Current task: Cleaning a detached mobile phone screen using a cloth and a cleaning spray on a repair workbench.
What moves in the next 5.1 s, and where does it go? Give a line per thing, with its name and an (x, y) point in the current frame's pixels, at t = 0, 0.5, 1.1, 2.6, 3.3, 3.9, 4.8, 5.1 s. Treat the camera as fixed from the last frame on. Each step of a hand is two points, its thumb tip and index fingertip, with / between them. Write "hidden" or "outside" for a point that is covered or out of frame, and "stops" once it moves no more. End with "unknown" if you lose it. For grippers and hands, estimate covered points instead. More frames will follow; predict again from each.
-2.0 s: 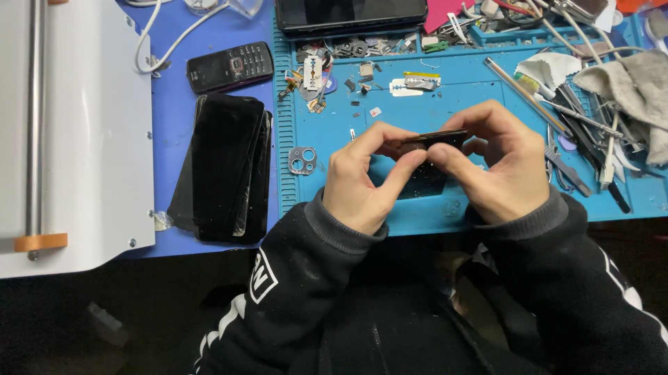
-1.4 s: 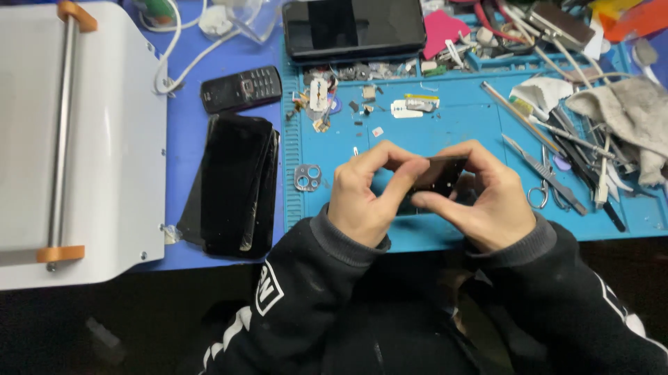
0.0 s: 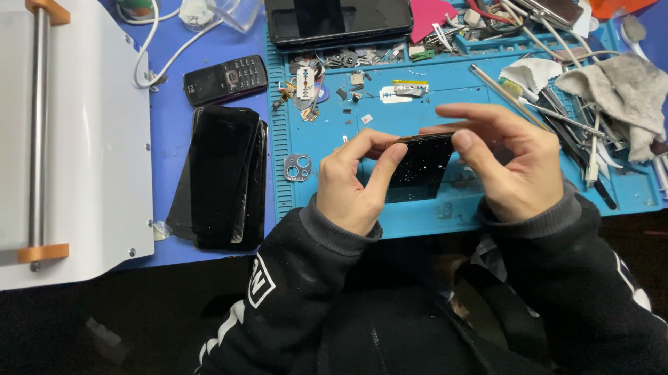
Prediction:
right hand: (455, 137)/(445, 113) (457, 140)/(451, 130) (463, 141)/(454, 131) (458, 135)/(453, 135) (450, 133)/(450, 130) (458, 136)/(455, 139) (447, 136)/(448, 132) (459, 140)/(448, 134)

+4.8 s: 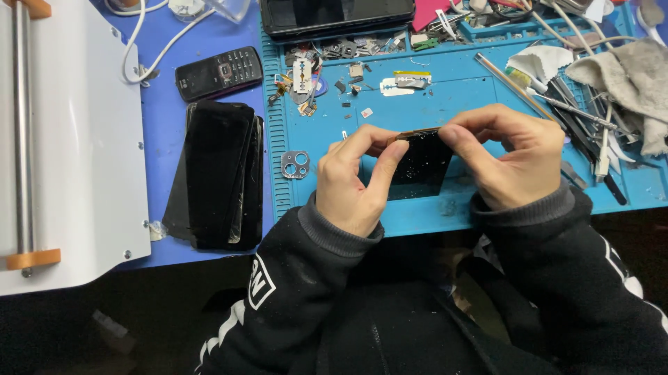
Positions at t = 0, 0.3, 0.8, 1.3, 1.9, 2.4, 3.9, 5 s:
right hand: (451, 129)/(453, 125) (464, 134)/(452, 127) (443, 137)/(439, 119) (435, 144)/(439, 130) (449, 133)/(448, 128) (467, 133)/(457, 129) (449, 175)/(453, 165) (448, 173)/(456, 160)

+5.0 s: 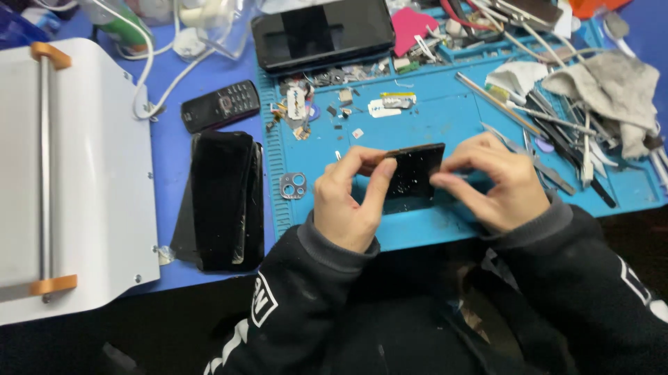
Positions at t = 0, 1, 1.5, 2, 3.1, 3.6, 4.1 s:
black detached phone screen with orange flex tab: (412, 179) (418, 177) (419, 165) (414, 157) (413, 168) stops
left hand: (392, 164)/(386, 160) (399, 191)/(389, 178) (398, 181)/(394, 168) (393, 173)/(390, 155) (393, 185)/(389, 164) stops
right hand: (439, 185)/(446, 172) (516, 108)/(495, 108) unknown

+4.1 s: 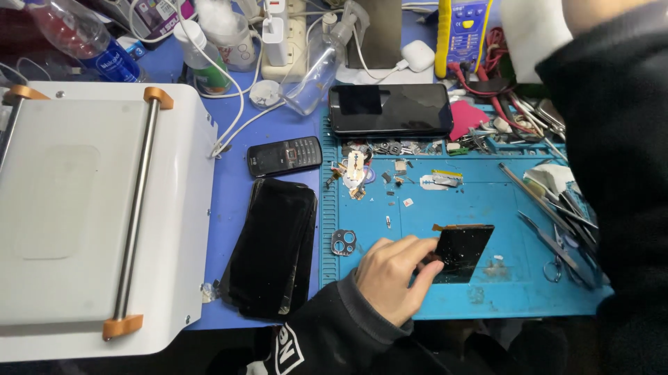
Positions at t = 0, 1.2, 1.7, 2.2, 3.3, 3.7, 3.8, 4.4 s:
left hand: (438, 267)/(437, 248) (458, 270)/(448, 220) (461, 270)/(457, 242) (466, 284)/(458, 252) (454, 279)/(446, 256) (470, 298)/(455, 255) (465, 285)/(450, 260) (465, 302)/(446, 258)

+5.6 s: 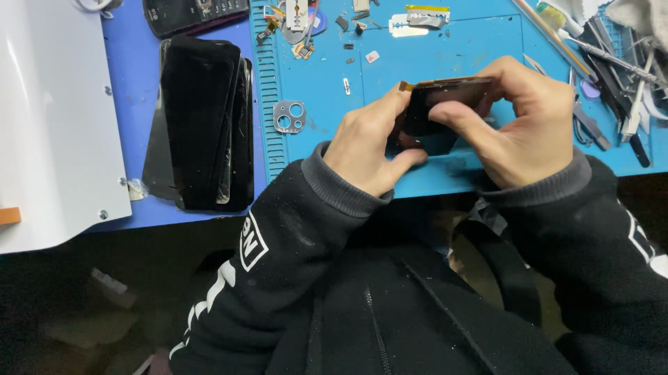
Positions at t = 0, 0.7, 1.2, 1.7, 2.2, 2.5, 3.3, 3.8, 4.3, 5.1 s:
black detached phone screen with orange flex tab: (441, 116) (436, 114) (441, 106) (435, 105) (442, 109) (437, 106) (430, 108) stops
left hand: (429, 157)/(419, 88) (424, 151)/(417, 94) (428, 129)/(421, 92) (436, 138)/(420, 92) (420, 138)/(421, 96) (417, 136)/(418, 95) (413, 134)/(410, 106) stops
right hand: (441, 118)/(463, 98) (442, 99)/(457, 91) (434, 149)/(452, 84) (427, 127)/(450, 89) (435, 96)/(444, 78) (428, 100)/(439, 76) (424, 103)/(424, 76) (417, 110)/(424, 71) (418, 99)/(437, 54) (410, 124)/(416, 80)

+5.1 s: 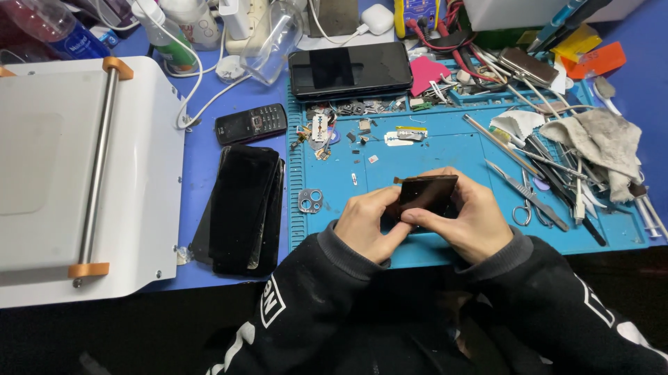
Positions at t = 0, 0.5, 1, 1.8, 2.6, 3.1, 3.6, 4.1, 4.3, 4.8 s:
left hand: (410, 224)/(408, 202) (413, 198)/(404, 189) (413, 221)/(405, 196) (427, 227)/(417, 194) (413, 208)/(414, 194) (421, 211)/(414, 206) (420, 212)/(412, 208) (419, 212)/(414, 205) (419, 208)/(414, 201) (417, 211)/(414, 199)
right hand: (411, 216)/(412, 185) (408, 227)/(419, 190) (426, 197)/(435, 180) (429, 198)/(440, 180) (444, 219)/(451, 208) (453, 213)/(456, 206) (458, 202)/(463, 198) (456, 201)/(461, 193) (452, 217)/(456, 207) (452, 210)/(456, 200)

